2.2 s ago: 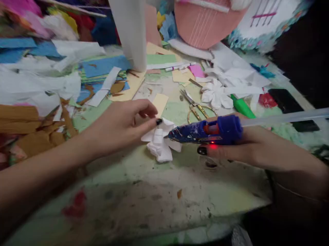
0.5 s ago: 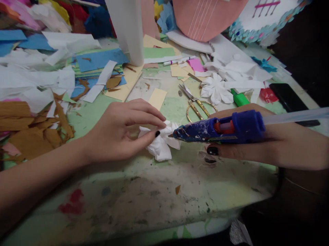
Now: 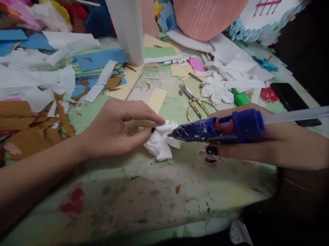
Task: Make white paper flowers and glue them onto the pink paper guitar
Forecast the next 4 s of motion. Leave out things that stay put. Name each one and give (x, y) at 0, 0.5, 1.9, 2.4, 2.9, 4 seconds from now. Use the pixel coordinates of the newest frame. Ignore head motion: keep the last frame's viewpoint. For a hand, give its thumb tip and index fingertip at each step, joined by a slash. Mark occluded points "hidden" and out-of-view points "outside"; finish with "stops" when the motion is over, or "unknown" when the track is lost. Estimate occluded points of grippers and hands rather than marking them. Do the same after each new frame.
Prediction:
left hand: (154, 129)/(169, 130) (161, 126)/(168, 132) (149, 130)/(170, 128) (151, 139)/(167, 121) (151, 141)/(165, 122) (152, 139)/(165, 123)
right hand: (215, 148)/(218, 155) (215, 146)/(222, 155) (217, 153)/(216, 135) (206, 149)/(214, 146) (201, 152)/(209, 149) (200, 153)/(215, 156)

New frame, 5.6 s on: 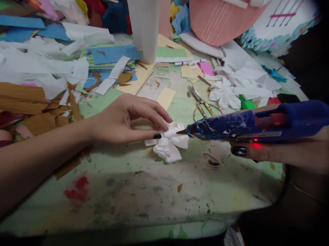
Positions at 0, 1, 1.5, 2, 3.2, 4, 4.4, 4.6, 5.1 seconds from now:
blue hot glue gun: hidden (262, 127) (262, 128) (279, 102) (209, 114) (201, 116) (198, 117) stops
white folded paper flower: (169, 143) (169, 142) (169, 142) (169, 142) (174, 144) (176, 145) (174, 147) stops
left hand: (163, 136)/(172, 137) (160, 132)/(172, 133) (159, 134)/(170, 138) (160, 140)/(176, 130) (167, 141)/(177, 136) (169, 142)/(179, 137) (165, 146)/(173, 141) stops

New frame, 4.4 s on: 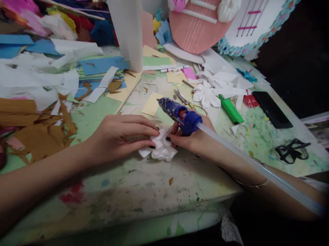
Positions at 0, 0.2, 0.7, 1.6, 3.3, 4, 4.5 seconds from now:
blue hot glue gun: (182, 116) (181, 117) (181, 118) (202, 132) (248, 105) (188, 107) (188, 107)
left hand: (154, 144)/(160, 138) (153, 144)/(159, 139) (154, 146)/(159, 138) (149, 145)/(155, 138) (149, 144)/(155, 137) (150, 146)/(154, 135) (151, 147)/(158, 132)
right hand: (169, 136)/(175, 130) (169, 137)/(176, 128) (170, 136)/(176, 127) (197, 152)/(193, 151) (218, 130)/(232, 124) (199, 119)/(195, 102) (182, 135)/(175, 132)

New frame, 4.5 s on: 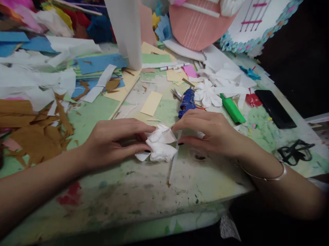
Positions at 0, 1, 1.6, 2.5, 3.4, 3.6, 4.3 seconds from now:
left hand: (149, 148)/(156, 134) (149, 148)/(161, 140) (149, 147)/(158, 139) stops
right hand: (182, 136)/(174, 133) (169, 143)/(164, 141) (168, 143)/(165, 142) (166, 142)/(169, 144) (166, 144)/(170, 146) (165, 144)/(170, 146) (167, 146)/(166, 138)

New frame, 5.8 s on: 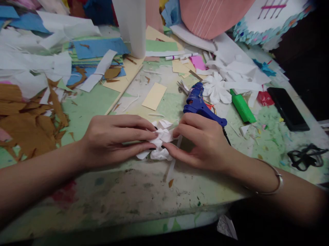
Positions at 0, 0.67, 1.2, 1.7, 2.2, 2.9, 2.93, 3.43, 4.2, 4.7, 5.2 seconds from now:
blue hot glue gun: (197, 103) (197, 103) (197, 103) (197, 103) (197, 103) (197, 103) (197, 103) (197, 103) (196, 103) (202, 86) outside
left hand: (153, 143)/(163, 143) (153, 143)/(160, 143) (154, 143)/(161, 143) (154, 146)/(164, 140) (155, 146)/(164, 136) (154, 148)/(167, 134) (154, 148)/(167, 134) (154, 149)/(165, 128) (156, 158)/(163, 153) (154, 135)/(157, 95) (157, 121)/(159, 118)
right hand: (166, 144)/(176, 141) (167, 141)/(174, 140) (166, 143)/(176, 142) (176, 141)/(177, 142) (173, 142)/(174, 141) (178, 137)/(181, 143) (177, 138)/(181, 143) (207, 108)/(214, 119) (206, 117)/(218, 119) (216, 106)/(222, 99) (280, 61)/(279, 40)

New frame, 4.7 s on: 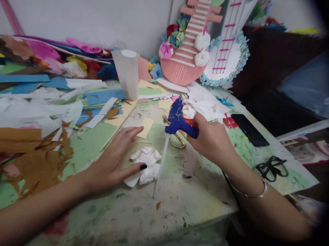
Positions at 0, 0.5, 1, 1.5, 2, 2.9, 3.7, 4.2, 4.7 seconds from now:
blue hot glue gun: (178, 120) (235, 85) (214, 98) (197, 109) (176, 129) (173, 132) (172, 135) stops
white folded paper flower: (145, 166) (148, 165) (148, 167) (146, 166) (152, 162) (151, 164) (152, 164) stops
left hand: (142, 159)/(144, 129) (145, 148)/(148, 145) (136, 158)/(147, 146) (132, 165)/(134, 161) (144, 181)/(138, 175) (145, 148)/(148, 147) (144, 168)/(148, 150) (144, 159)/(150, 154) (148, 155)/(150, 153)
right hand: (189, 133)/(192, 128) (217, 106)/(214, 95) (200, 114)/(198, 113) (190, 126)/(185, 122) (170, 145)/(169, 140) (163, 149)/(167, 147) (163, 153)/(161, 143) (163, 152)/(164, 147) (163, 153)/(160, 146)

